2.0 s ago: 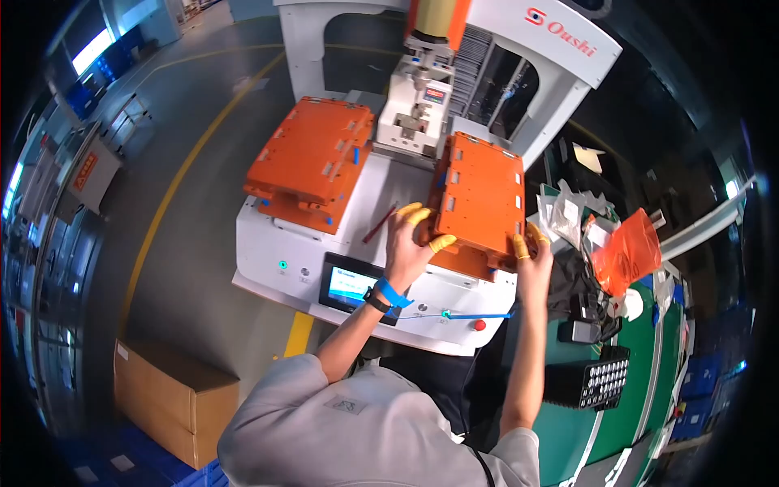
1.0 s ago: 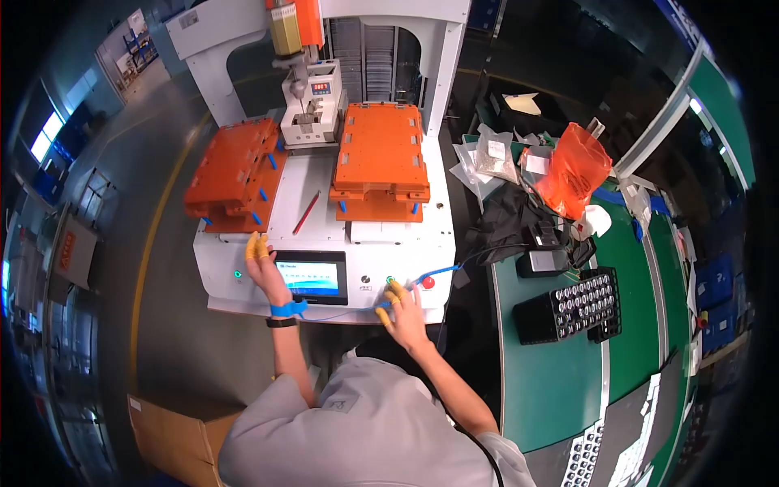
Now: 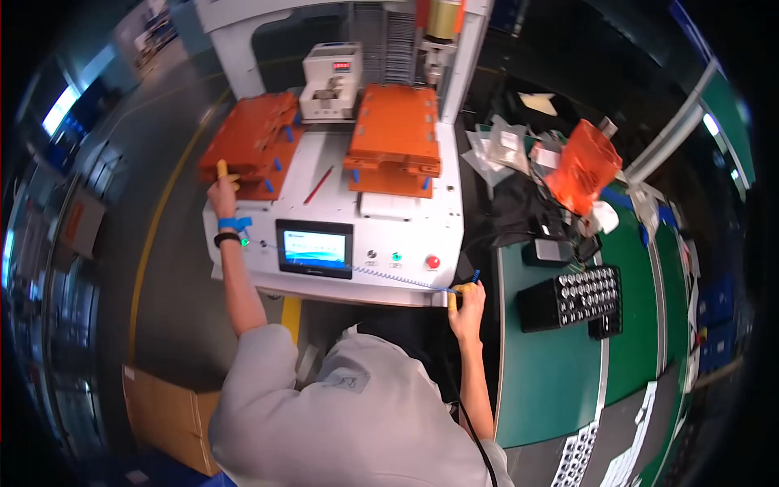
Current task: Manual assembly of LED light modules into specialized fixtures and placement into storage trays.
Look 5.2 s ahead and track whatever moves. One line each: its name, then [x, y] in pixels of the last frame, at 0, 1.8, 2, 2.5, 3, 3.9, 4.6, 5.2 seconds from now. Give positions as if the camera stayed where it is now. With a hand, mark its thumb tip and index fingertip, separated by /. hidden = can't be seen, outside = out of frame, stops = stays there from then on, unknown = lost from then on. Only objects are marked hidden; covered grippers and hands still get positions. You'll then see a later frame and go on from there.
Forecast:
orange hinged fixture: [250, 136] [443, 228] [508, 335] [540, 397] [551, 394] [556, 393] [557, 395] [541, 392]
left hand: [220, 164]/[234, 177] [287, 226]/[326, 196] [413, 279]/[457, 277] [512, 369]/[521, 369] [523, 361]/[530, 366] [500, 380]/[514, 362] stops
right hand: [452, 293]/[456, 289] [469, 330]/[467, 305] [462, 379]/[470, 373] [485, 419]/[484, 402] [506, 417]/[501, 408] [505, 402]/[545, 395] [598, 397]/[606, 404] [615, 403]/[624, 394]

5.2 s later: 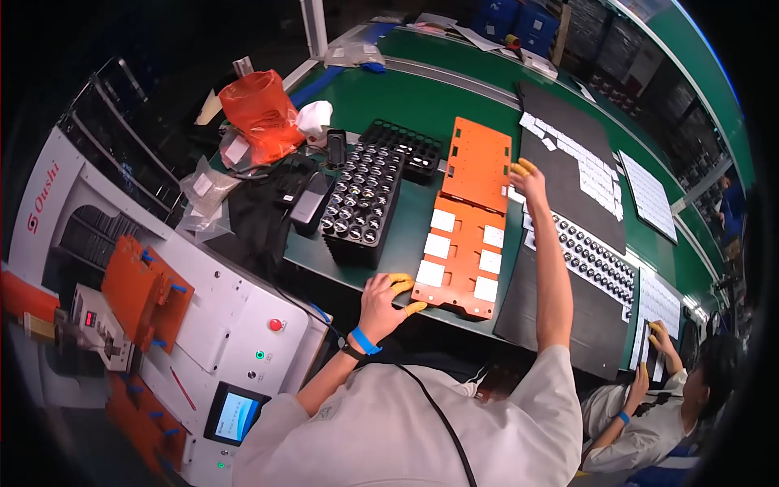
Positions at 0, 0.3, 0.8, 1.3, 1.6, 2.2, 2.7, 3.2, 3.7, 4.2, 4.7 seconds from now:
white square LED module: [493, 236] [493, 236] [493, 236] [534, 262] [578, 297] [578, 330] [620, 313] [622, 316] [621, 310] [627, 309] [627, 309]
white square LED module: [489, 262] [489, 262] [489, 262] [524, 292] [570, 321] [542, 319] [542, 319] [542, 319] [542, 319] [543, 318] [593, 317]
left hand: [420, 303]/[410, 285] [422, 305]/[410, 286] [414, 304]/[402, 282] [413, 303]/[401, 283] [413, 303]/[401, 283] [412, 303]/[397, 283] [411, 303]/[395, 283] [414, 304]/[394, 282] [409, 294]/[402, 279] [419, 257]/[404, 252] [413, 256]/[403, 252]
right hand: [521, 173]/[518, 158] [504, 229]/[515, 238] [499, 241]/[500, 244] [526, 259]/[533, 260] [572, 293]/[579, 301] [573, 334]/[582, 337] [619, 315]/[631, 306] [618, 311]/[638, 310] [617, 302]/[636, 301] [553, 306]/[562, 314] [594, 321]/[602, 307]

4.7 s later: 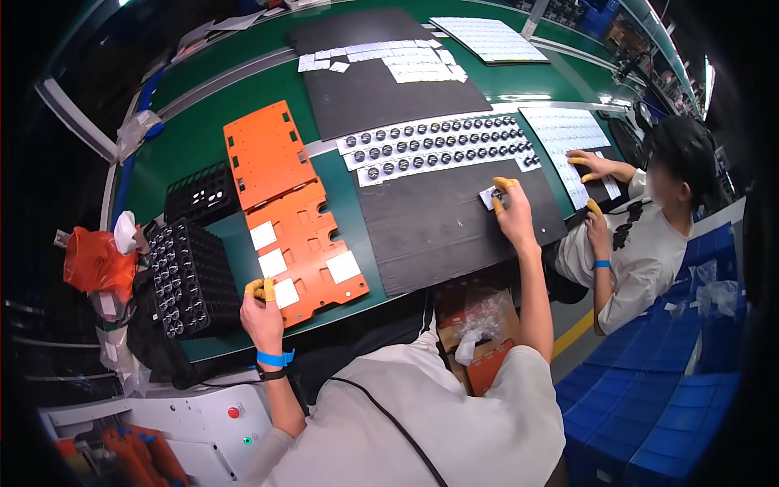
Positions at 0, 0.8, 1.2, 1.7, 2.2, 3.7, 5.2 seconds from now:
white square LED module: [493, 197] [519, 164] stops
white square LED module: [273, 263] [273, 263] [273, 263] [279, 253] [345, 260] [504, 170] hidden
white square LED module: [285, 293] [285, 293] [285, 293] [290, 290] [347, 307] [368, 303] [502, 169]
left hand: [269, 282]/[261, 283] [265, 282]/[259, 282] [271, 269]/[266, 274] [264, 256]/[267, 258] [348, 278]/[362, 282] [381, 274]/[409, 266] [279, 275]/[295, 263]
right hand: [498, 198]/[496, 180] [521, 169]/[522, 150] [515, 171]/[518, 154] [467, 191]/[466, 174] [358, 270]/[360, 253] [489, 175]/[492, 168] [505, 173]/[508, 159]

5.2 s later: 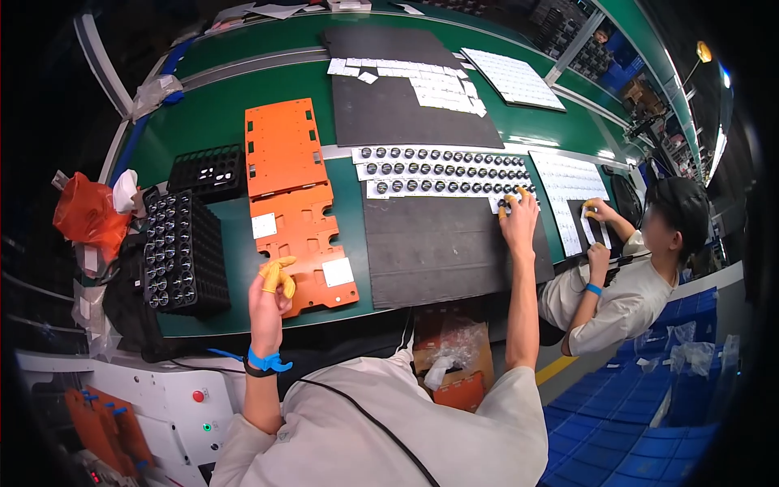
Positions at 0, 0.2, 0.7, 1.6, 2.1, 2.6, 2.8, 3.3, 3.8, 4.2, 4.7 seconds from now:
white square LED module: [337, 272] [337, 272] [338, 270] [383, 251] [476, 223] [487, 209] [490, 207] stops
white square LED module: [264, 225] [264, 225] [265, 225] [301, 232] [426, 279] [435, 272] [435, 272] [438, 262] [447, 234] [463, 221] [479, 208]
left hand: [272, 269]/[289, 260] [269, 269]/[267, 259] [262, 228]/[251, 234] [290, 233]/[288, 234] [418, 290]/[420, 286] [425, 296]/[421, 278] [425, 295]/[421, 276] [427, 292]/[417, 283] [425, 291]/[413, 284] [425, 291]/[417, 265] [425, 291]/[418, 265]
right hand: [503, 209]/[508, 196] [473, 216]/[478, 208] [343, 266]/[359, 271] [382, 246]/[392, 252] [495, 242]/[497, 233] [486, 211]/[493, 202] [489, 208]/[496, 199] [478, 213]/[484, 207] [456, 237]/[455, 225] [462, 225]/[466, 210] [478, 212]/[487, 203]

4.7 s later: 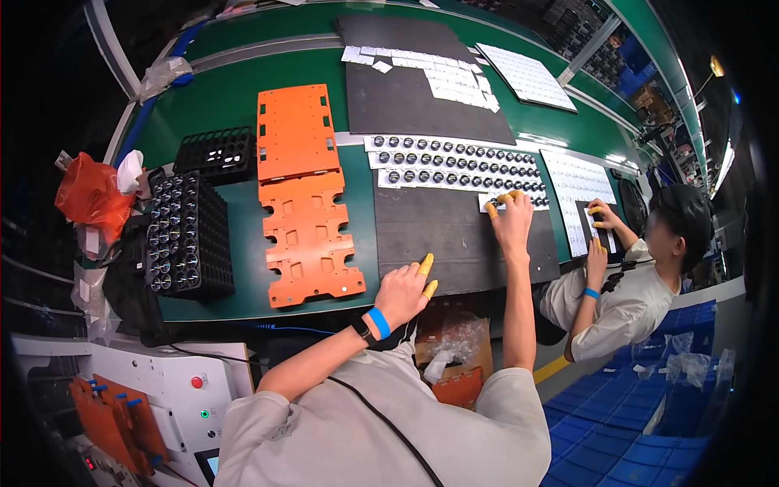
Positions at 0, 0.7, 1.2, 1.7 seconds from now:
right hand: [489, 207]/[499, 199] [482, 201]/[493, 189] [406, 203]/[406, 192] [405, 200]/[404, 188]

